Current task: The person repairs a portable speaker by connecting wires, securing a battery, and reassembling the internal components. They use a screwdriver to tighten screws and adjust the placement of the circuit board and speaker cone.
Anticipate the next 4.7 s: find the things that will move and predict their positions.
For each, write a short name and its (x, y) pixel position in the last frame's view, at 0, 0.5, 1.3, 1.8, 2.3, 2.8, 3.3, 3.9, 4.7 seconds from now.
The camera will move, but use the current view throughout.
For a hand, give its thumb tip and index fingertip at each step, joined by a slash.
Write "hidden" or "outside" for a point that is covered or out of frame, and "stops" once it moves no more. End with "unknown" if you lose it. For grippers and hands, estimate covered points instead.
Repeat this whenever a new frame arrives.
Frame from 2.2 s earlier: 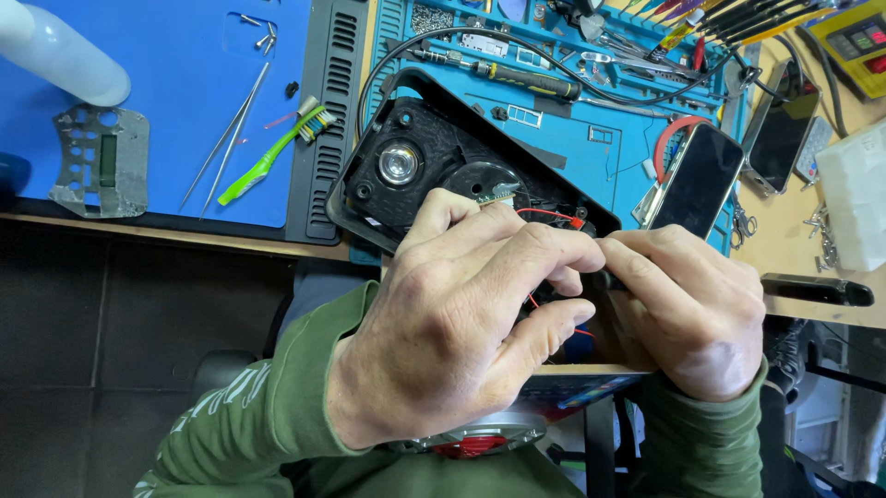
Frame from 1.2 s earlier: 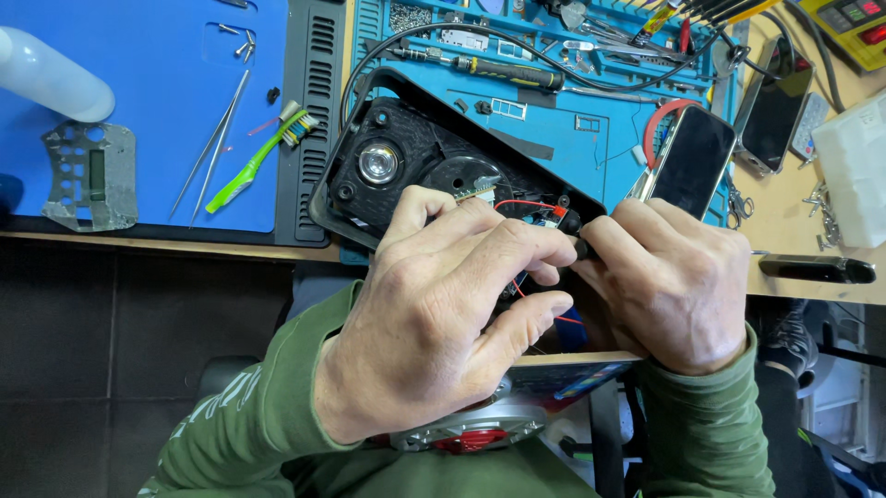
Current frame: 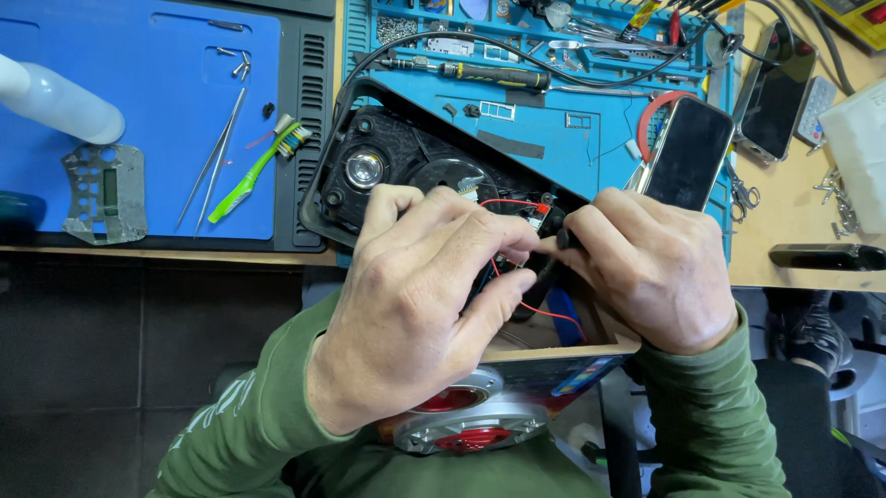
black speaker control panel: (443, 188) (448, 189) (454, 182) (457, 189) (469, 196) (500, 197) (509, 201) (463, 194) (494, 190)
black-handled screwdriver: (566, 239) (562, 238) (558, 234) (560, 236) (615, 227) (655, 239) (744, 267) (649, 215) (619, 214)
left hand: (541, 273)/(526, 259) (496, 231)/(531, 230) (469, 246)/(536, 222) (492, 251)/(533, 229) (500, 244)/(526, 221) (633, 263)/(600, 268) (609, 233)/(607, 211) (504, 247)/(498, 246) (517, 244)/(509, 243)
right hand: (547, 233)/(589, 241) (538, 235)/(598, 253) (532, 239)/(587, 244) (531, 243)/(595, 251) (548, 276)/(617, 235) (740, 294)/(737, 256) outside/(878, 368) (605, 220)/(629, 167) (602, 230)/(590, 172)

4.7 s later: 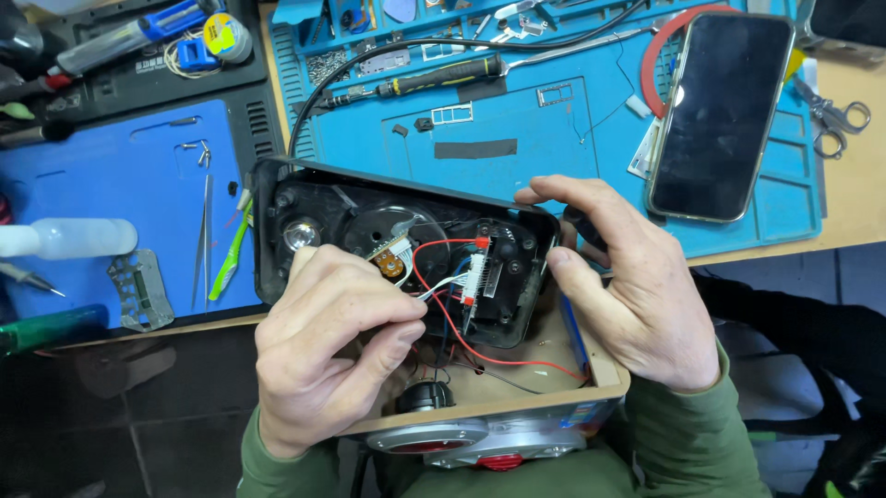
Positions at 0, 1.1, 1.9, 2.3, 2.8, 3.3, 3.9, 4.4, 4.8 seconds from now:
black speaker control panel: (404, 249) (400, 257) (405, 248) (389, 256) (383, 258) (387, 254) (382, 268) (361, 307) (377, 308)
black-handled screwdriver: (584, 228) (581, 236) (568, 230) (567, 230) (565, 236) (566, 236) (567, 223) (577, 328) (590, 441)
left hand: (420, 317)/(419, 313) (416, 317)/(414, 306) (301, 294)/(298, 290) (384, 308)/(365, 297) (364, 295)/(368, 314) (361, 301)/(364, 321) (380, 323)/(376, 330) (373, 351)/(369, 344) (391, 365)/(373, 367)
right hand: (567, 251)/(539, 184) (553, 251)/(529, 195) (531, 250)/(517, 195) (537, 251)/(527, 191) (537, 256)/(527, 197) (530, 254)/(511, 206) (532, 244)/(511, 185) (498, 348)/(518, 278) (527, 396)/(530, 388)

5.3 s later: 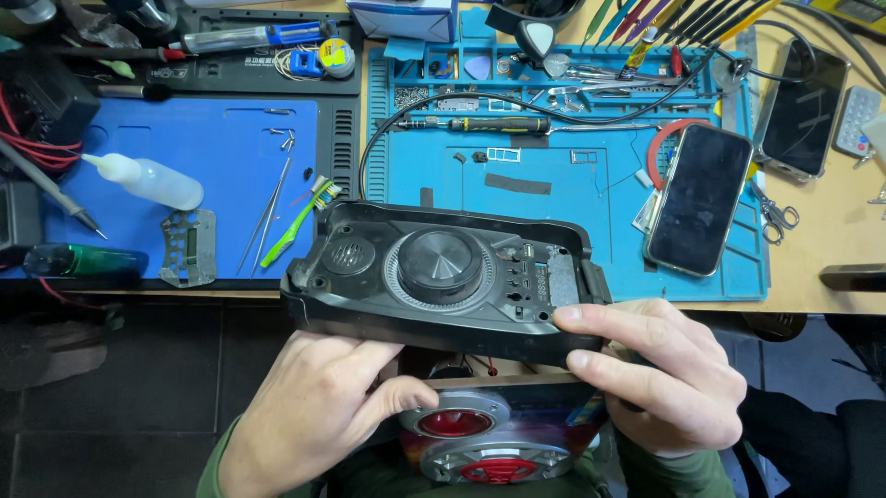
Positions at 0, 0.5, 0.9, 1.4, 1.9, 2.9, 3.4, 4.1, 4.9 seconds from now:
black-handled screwdriver: (648, 352) (653, 329) (647, 326) (637, 323) (633, 323) (627, 319) (629, 319) (624, 319) (608, 418)
left hand: (434, 395)/(391, 372) (519, 360)/(489, 327) (523, 351)/(491, 341) (517, 351)/(496, 326) (523, 354)/(496, 321) (521, 351)/(491, 336) (516, 361)/(486, 330) (495, 355)/(462, 363) (482, 346)/(458, 359)
right hand: (596, 346)/(574, 350) (572, 388)/(568, 381) (553, 397)/(548, 383) (553, 387)/(542, 385) (559, 392)/(543, 384) (557, 386)/(545, 395) (552, 403)/(542, 400) (558, 416)/(546, 393) (576, 401)/(557, 379)

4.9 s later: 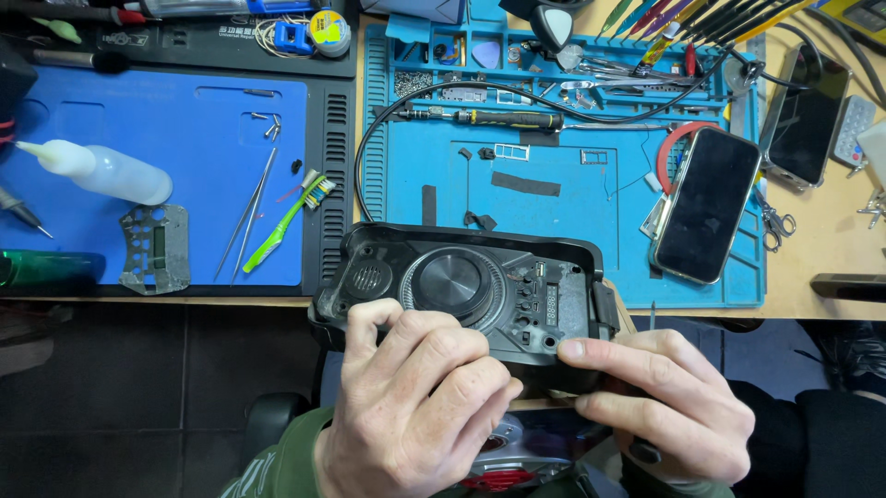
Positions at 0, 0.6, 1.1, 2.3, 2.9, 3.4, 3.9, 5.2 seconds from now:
black speaker control panel: (460, 297) (466, 298) (485, 300) outside outside outside outside outside
wooden speaker cabinet with red cones: (533, 443) (533, 443) (533, 443) outside hidden hidden hidden hidden
black-handled screwdriver: (645, 445) (683, 400) (692, 315) outside outside outside outside outside
left hand: (515, 372)/(487, 385) (444, 373)/(404, 304) (469, 370)/(429, 331) outside outside outside outside outside
right hand: (613, 429)/(582, 398) (620, 370)/(610, 376) (616, 349)/(654, 284) outside/(680, 368) outside outside outside outside

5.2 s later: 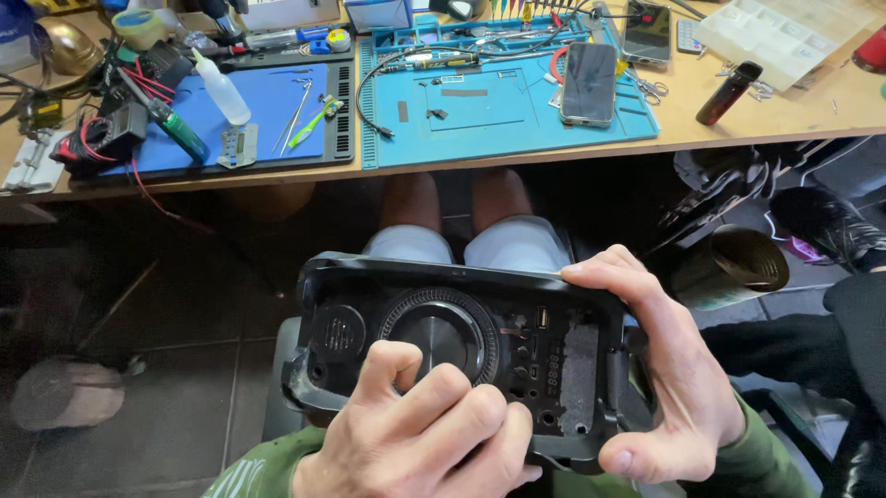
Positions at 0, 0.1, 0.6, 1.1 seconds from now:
left hand: (535, 451)/(508, 422) (546, 461)/(516, 405) (538, 443)/(515, 425) (537, 436)/(509, 422)

